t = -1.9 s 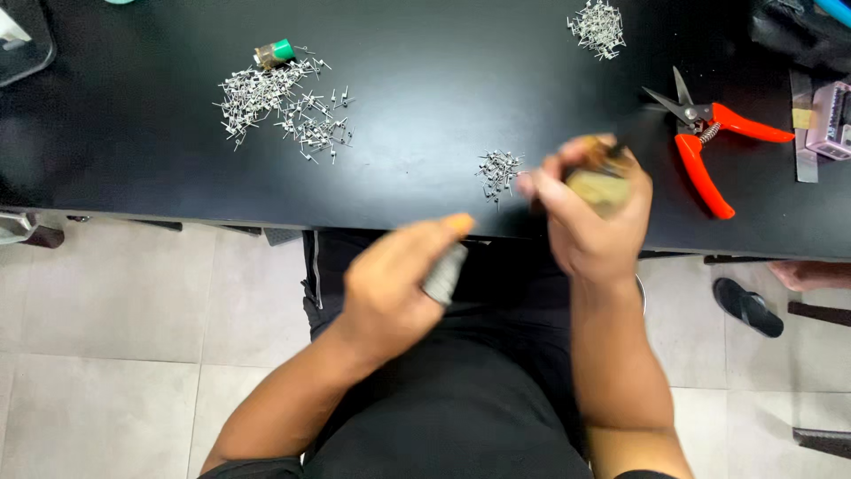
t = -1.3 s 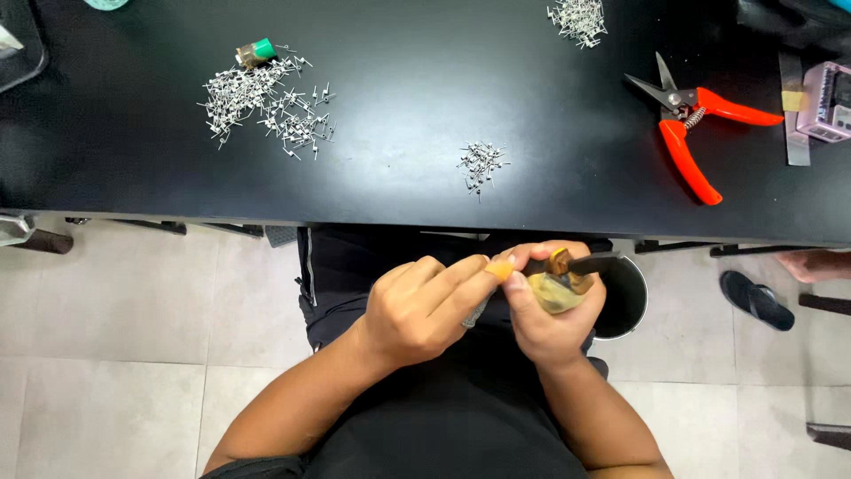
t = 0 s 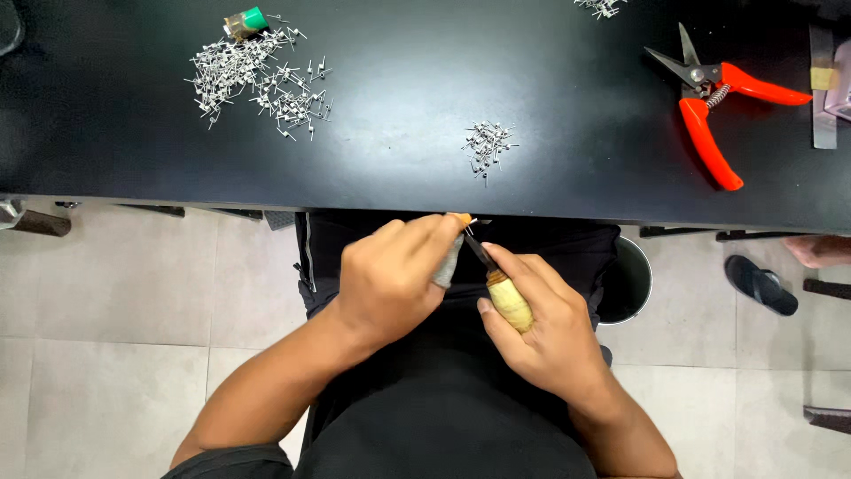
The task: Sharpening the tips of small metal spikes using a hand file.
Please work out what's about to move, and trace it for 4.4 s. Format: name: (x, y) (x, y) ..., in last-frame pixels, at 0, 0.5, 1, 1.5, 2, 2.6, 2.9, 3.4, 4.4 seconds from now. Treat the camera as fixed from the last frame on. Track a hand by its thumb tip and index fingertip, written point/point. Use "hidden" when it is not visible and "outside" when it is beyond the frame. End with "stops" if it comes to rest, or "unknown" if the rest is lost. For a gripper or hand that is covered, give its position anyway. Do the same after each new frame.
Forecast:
pliers with yellow padded handle: (504, 290) (500, 292) (503, 297) (504, 294) (513, 292) (506, 295) (503, 296) (532, 315) (510, 289)
green-handled pin vise: (422, 254) (412, 253) (421, 246) (424, 254) (431, 267) (439, 283) hidden hidden hidden
small metal spike: (471, 226) (466, 233) (467, 226) (474, 238) (468, 231) (463, 244) (460, 244) (458, 271) (451, 350)
left hand: (430, 237)/(464, 216) (452, 252)/(472, 232) (447, 247)/(470, 224) (442, 259)/(477, 238) (449, 248)/(462, 238) (458, 242)/(463, 242) (450, 247)/(459, 236) (446, 344)/(450, 324) (440, 349)/(438, 354)
right hand: (485, 300)/(486, 247) (484, 298)/(483, 247) (484, 311)/(485, 259) (489, 306)/(490, 254) (495, 306)/(493, 251) (491, 305)/(485, 256) (489, 303)/(482, 256) (532, 323)/(513, 302) (547, 281)/(536, 278)

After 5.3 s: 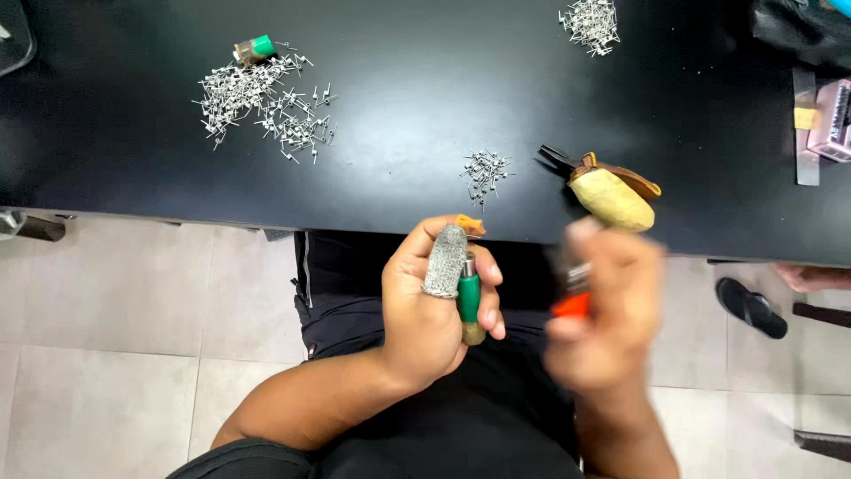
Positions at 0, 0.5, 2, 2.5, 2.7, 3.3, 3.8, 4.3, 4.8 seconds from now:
pliers with yellow padded handle: (605, 190) (605, 190) (578, 189) (531, 151) (515, 184) (509, 131) (590, 266) (526, 290) (499, 318)
red-handled snips: (573, 290) (510, 291) (703, 143) stops
green-handled pin vise: (468, 298) (472, 297) (263, 141) (345, 240) (344, 239) (365, 257) (384, 265) (403, 273) (422, 280)
left hand: (471, 243)/(477, 234) (484, 251)/(481, 247) (286, 125)/(281, 93) (386, 223)/(378, 192) (378, 223)/(377, 193) (400, 240)/(400, 215) (472, 287)/(498, 281) (462, 273)/(479, 255) (463, 279)/(469, 250)
right hand: (563, 326)/(583, 230) (503, 318)/(517, 246) (564, 206)/(571, 155) (518, 178)/(505, 141) (520, 200)/(498, 174) (502, 157)/(500, 121) (522, 277)/(559, 239) (493, 310)/(530, 235) (479, 325)/(484, 274)

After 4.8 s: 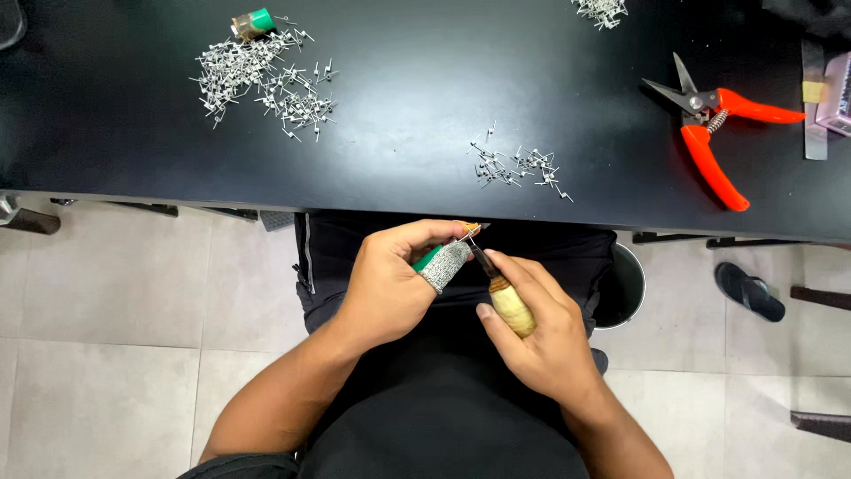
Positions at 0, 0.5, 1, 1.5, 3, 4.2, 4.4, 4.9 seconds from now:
pliers with yellow padded handle: (505, 295) (507, 295) (504, 299) (502, 294) (502, 297) (529, 328) (522, 338) (528, 343)
small metal spike: (469, 237) (475, 229) (467, 240) (470, 237) (464, 239) (456, 334) (453, 356) (455, 349)
left hand: (468, 258)/(474, 228) (428, 245)/(466, 220) (447, 257)/(470, 234) (454, 252)/(471, 230) (434, 254)/(459, 244) (440, 360)/(440, 346) (442, 364)/(435, 360) (440, 354)/(442, 348)
right hand: (485, 304)/(489, 252) (488, 306)/(493, 252) (486, 307)/(490, 256) (485, 304)/(489, 253) (484, 312)/(483, 259) (523, 326)/(510, 326) (530, 327)/(500, 334) (530, 346)/(498, 331)

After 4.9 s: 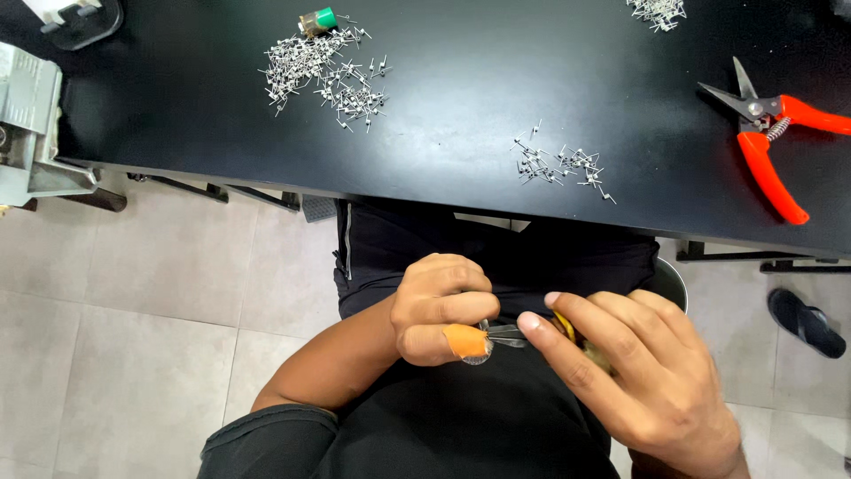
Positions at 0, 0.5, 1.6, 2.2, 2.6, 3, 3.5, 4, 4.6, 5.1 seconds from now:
pliers with yellow padded handle: (561, 333) (522, 329) (731, 192) (614, 271) (550, 294) (545, 292) stops
green-handled pin vise: hidden hidden (427, 194) (511, 278) (467, 250) (471, 252) (464, 253) stops
small metal spike: hidden hidden hidden (547, 273) (514, 227) (517, 232) (511, 227) (503, 235) (501, 232) (500, 226)
left hand: (473, 336)/(475, 332) (475, 339)/(469, 325) (460, 186)/(463, 155) (526, 277)/(555, 262) (510, 250)/(519, 225) (511, 253)/(522, 225) (472, 251)/(510, 224) (490, 253)/(505, 233) (485, 250)/(507, 233) (487, 248)/(494, 221)
right hand: (563, 335)/(532, 319) (562, 324)/(540, 313) (651, 191)/(697, 161) (547, 274)/(580, 251) (523, 301)/(540, 248) (522, 298)/(533, 249) (523, 298)/(532, 250) (515, 302)/(520, 253) (516, 310)/(520, 260) (520, 306)/(526, 256)

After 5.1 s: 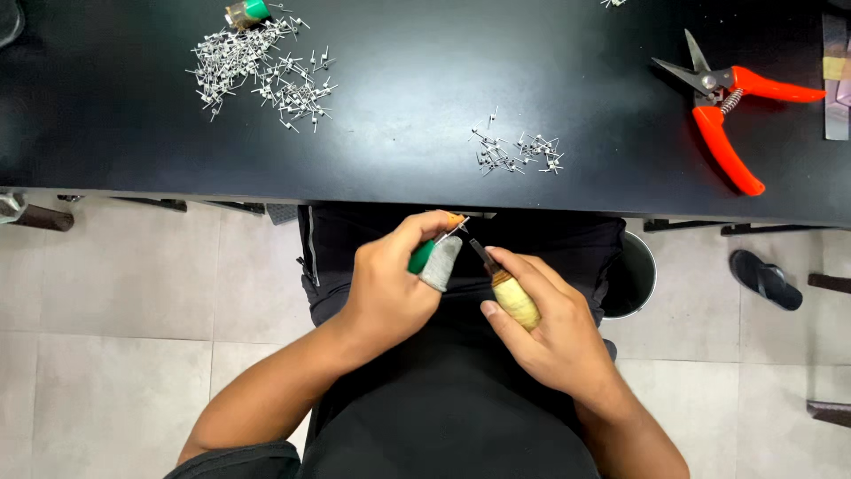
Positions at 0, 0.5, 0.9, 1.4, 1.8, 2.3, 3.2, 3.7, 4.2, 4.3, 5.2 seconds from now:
pliers with yellow padded handle: (508, 289) (508, 287) (517, 287) (511, 288) (507, 291) (537, 306) (524, 311) (520, 106) (611, 77) (653, 130) (558, 255)
green-handled pin vise: (423, 255) hidden hidden hidden hidden hidden hidden (269, 126) (401, 228) (438, 251) (448, 271)
small metal spike: (461, 224) (469, 231) (461, 226) (457, 240) (462, 241) (458, 266) (448, 332) hidden hidden hidden hidden
left hand: (450, 248)/(454, 220) (433, 256)/(464, 240) (447, 244)/(463, 242) (458, 254)/(448, 230) (454, 239)/(459, 234) (455, 330)/(453, 309) (420, 347)/(418, 329) (295, 96)/(271, 90) (440, 224)/(446, 190) (478, 237)/(487, 217) (490, 265)/(506, 245)
right hand: (489, 304)/(491, 251) (488, 299)/(493, 246) (497, 302)/(493, 248) (496, 301)/(492, 252) (495, 297)/(490, 251) (530, 310)/(520, 292) (522, 304)/(507, 302) (511, 129)/(505, 98) (540, 93)/(572, 46) (567, 177)/(612, 104) (501, 261)/(536, 222)

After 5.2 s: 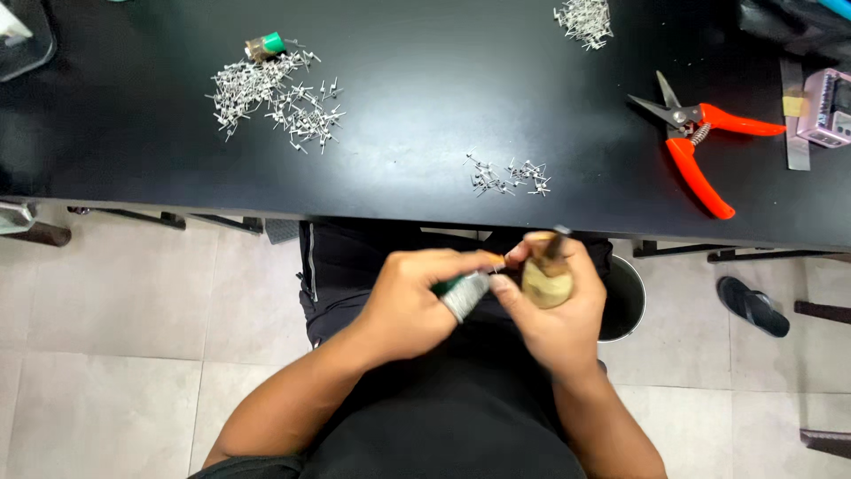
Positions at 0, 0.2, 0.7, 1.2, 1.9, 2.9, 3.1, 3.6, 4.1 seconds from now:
pliers with yellow padded handle: (548, 273) (509, 295) (508, 303) (511, 306) (508, 303) (521, 303) (517, 304) (508, 308) (506, 307)
green-handled pin vise: (445, 285) (430, 266) (433, 269) (423, 265) hidden (435, 270) hidden hidden hidden
small metal spike: (495, 270) (472, 244) (477, 246) (476, 246) (481, 244) (477, 243) (475, 246) (467, 256) hidden
left hand: (485, 281)/(500, 262) (471, 262)/(477, 240) (472, 267)/(480, 240) (469, 264)/(482, 245) (474, 255)/(486, 254) (456, 265)/(466, 240) (452, 259)/(471, 251) (464, 259)/(463, 248) (452, 273)/(456, 253)
right hand: (495, 278)/(528, 242) (489, 312)/(499, 248) (487, 308)/(491, 260) (493, 307)/(497, 262) (489, 309)/(495, 263) (499, 314)/(503, 263) (497, 318)/(498, 266) (491, 316)/(489, 268) (499, 303)/(493, 262)

